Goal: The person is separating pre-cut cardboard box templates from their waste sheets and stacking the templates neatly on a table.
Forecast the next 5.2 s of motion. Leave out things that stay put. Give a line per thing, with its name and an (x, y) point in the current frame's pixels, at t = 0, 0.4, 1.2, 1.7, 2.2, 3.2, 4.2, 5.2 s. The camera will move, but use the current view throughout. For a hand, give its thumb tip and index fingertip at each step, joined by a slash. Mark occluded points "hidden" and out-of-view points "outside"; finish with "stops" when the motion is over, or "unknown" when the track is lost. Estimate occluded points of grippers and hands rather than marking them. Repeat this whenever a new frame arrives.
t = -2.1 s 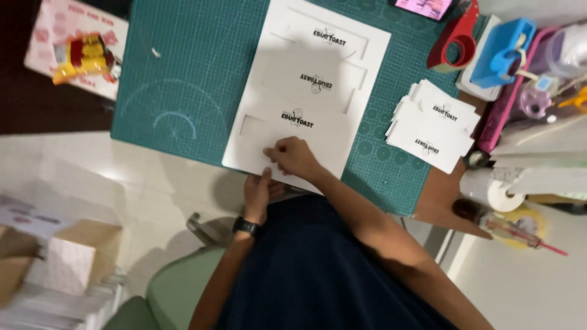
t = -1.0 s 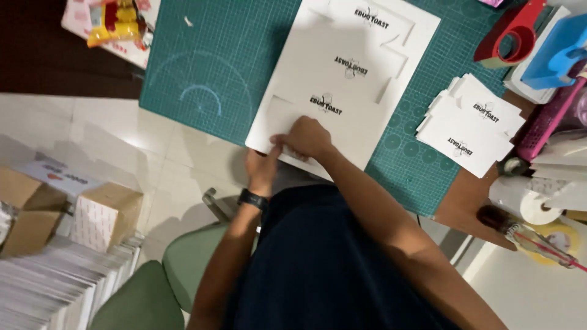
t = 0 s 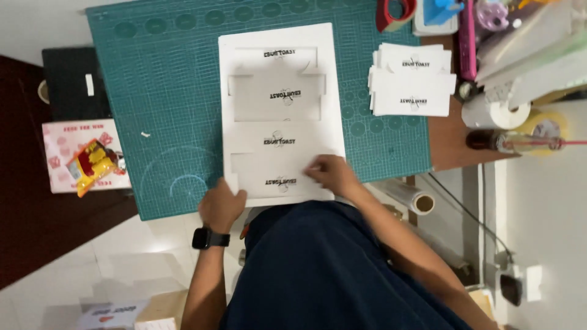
left hand: (243, 193)/(229, 191) (264, 187)/(238, 157) (308, 197)/(319, 136) (302, 186)/(314, 140) (304, 140)/(263, 105) (297, 135)/(292, 127) (297, 137)/(289, 127) (305, 138)/(258, 102)
right hand: (305, 170)/(308, 168) (338, 188)/(333, 197) (323, 187)/(317, 210) (326, 188)/(329, 190) (321, 136)/(325, 138) (311, 133)/(311, 126) (301, 132)/(316, 125) (312, 142)/(317, 133)

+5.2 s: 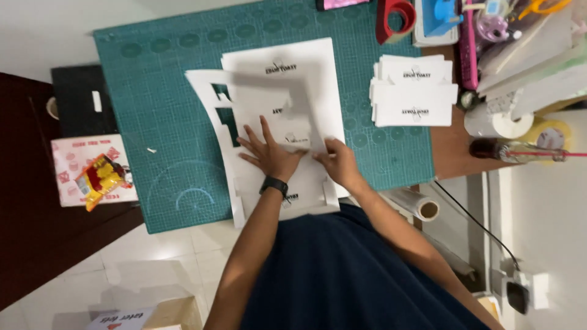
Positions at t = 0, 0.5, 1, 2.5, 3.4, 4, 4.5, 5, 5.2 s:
left hand: (307, 151)/(260, 117) (310, 147)/(259, 118) (309, 145)/(259, 117) (320, 182)/(289, 132) (315, 180)/(286, 132) (317, 181)/(287, 132) (307, 148)/(260, 122) (311, 146)/(256, 123) (314, 145)/(255, 122)
right hand: (314, 155)/(319, 145) (316, 159)/(322, 151) (315, 161)/(315, 156) (327, 155)/(326, 161) (319, 149)/(322, 156) (323, 146)/(317, 156) (315, 156)/(319, 156) (316, 153)/(317, 161) (320, 146)/(316, 155)

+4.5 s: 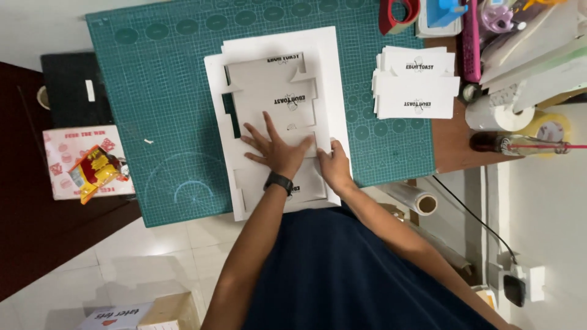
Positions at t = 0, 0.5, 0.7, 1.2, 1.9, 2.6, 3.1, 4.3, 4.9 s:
left hand: (312, 139)/(263, 112) (316, 137)/(259, 113) (319, 136)/(259, 112) (305, 141)/(259, 113) (236, 161)/(227, 153) (241, 148)/(236, 157) (240, 142)/(235, 157) (244, 152)/(236, 166) (240, 155)/(230, 168)
right hand: (319, 148)/(323, 148) (321, 145)/(321, 153) (324, 138)/(320, 147) (312, 157)/(318, 159) (320, 147)/(331, 143) (248, 153)/(261, 165) (248, 152)/(260, 162) (246, 157)/(257, 166) (245, 155)/(252, 163)

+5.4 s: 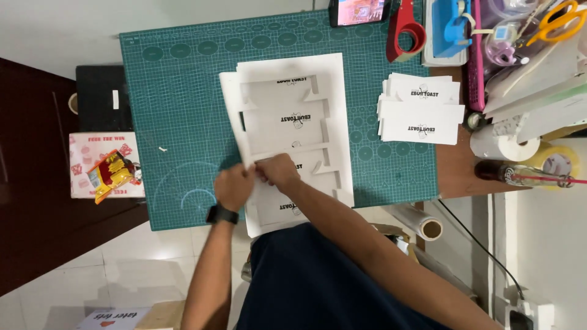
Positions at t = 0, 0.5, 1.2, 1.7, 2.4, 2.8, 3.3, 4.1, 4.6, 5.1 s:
left hand: (252, 168)/(243, 180) (253, 182)/(248, 184) (254, 175)/(244, 182) (259, 173)/(254, 180) (258, 171)/(252, 181) (257, 178)/(252, 183) (265, 175)/(256, 176) (250, 169)/(251, 170) (262, 169)/(262, 175) (259, 169)/(249, 172)
right hand: (254, 167)/(259, 175) (255, 166)/(263, 176) (257, 167)/(262, 176) (257, 164)/(263, 176) (262, 168)/(270, 181) (252, 168)/(264, 179) (254, 166)/(262, 174) (291, 167)/(291, 164) (328, 176)/(325, 139) (331, 178)/(325, 130)

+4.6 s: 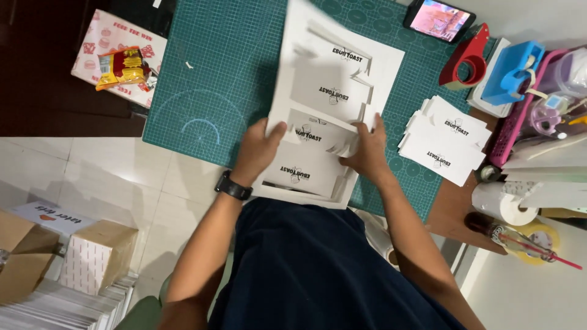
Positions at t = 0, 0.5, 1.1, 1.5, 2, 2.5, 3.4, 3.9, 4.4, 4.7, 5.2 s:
white cardboard waste frames: (324, 116) (316, 119) (316, 120) (319, 114) (306, 90) (204, 68) (212, 66) (211, 62) (219, 67) stops
thin bunch of white box templates: (302, 156) (302, 156) (302, 156) (302, 156) (302, 156) (302, 156) (302, 156) (305, 152) (288, 148) (298, 157) (303, 139)
left hand: (285, 123)/(280, 131) (278, 125)/(266, 125) (268, 141)/(281, 105) (268, 136)/(283, 101) (218, 112)/(245, 71) (144, 60)/(134, 48) (163, 82)/(172, 32) (246, 130)/(246, 109) (259, 143)/(247, 129) (269, 156)/(260, 139) (275, 152)/(263, 126)
right hand: (338, 162)/(352, 126) (341, 164)/(357, 116) (350, 164)/(354, 128) (353, 163)/(358, 125) (357, 150)/(368, 89) (235, 106)/(239, 65) (234, 101)/(242, 62) (333, 157)/(354, 151) (322, 162)/(340, 155) (333, 159)/(346, 148) (351, 152)/(360, 132)

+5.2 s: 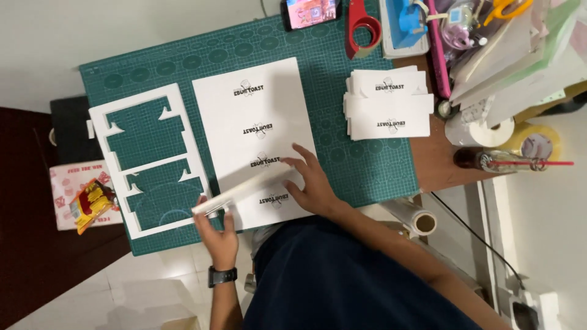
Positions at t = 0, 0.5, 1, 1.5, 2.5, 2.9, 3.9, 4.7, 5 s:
thin bunch of white box templates: (246, 187) (248, 194) (262, 188) (334, 157) (390, 106) (389, 108) (382, 111) (379, 147) (380, 145)
thick stack of white box templates: (389, 104) (389, 104) (389, 104) (389, 104) (389, 104) (386, 103) (384, 104) (381, 139) (383, 133)
left hand: (229, 213)/(202, 199) (222, 211)/(203, 203) (238, 206)/(220, 199) (298, 160)/(292, 153) (259, 171)/(253, 160) (282, 160)/(279, 152) (316, 141)/(304, 121) (351, 142)/(349, 114) (343, 141)/(340, 107)
right hand: (286, 178)/(281, 158) (293, 176)/(287, 158) (301, 172)/(302, 150) (368, 174)/(364, 159) (409, 116)/(432, 117) (405, 104)/(427, 114) (396, 123)/(417, 111) (399, 159)/(426, 134) (394, 153)/(435, 130)

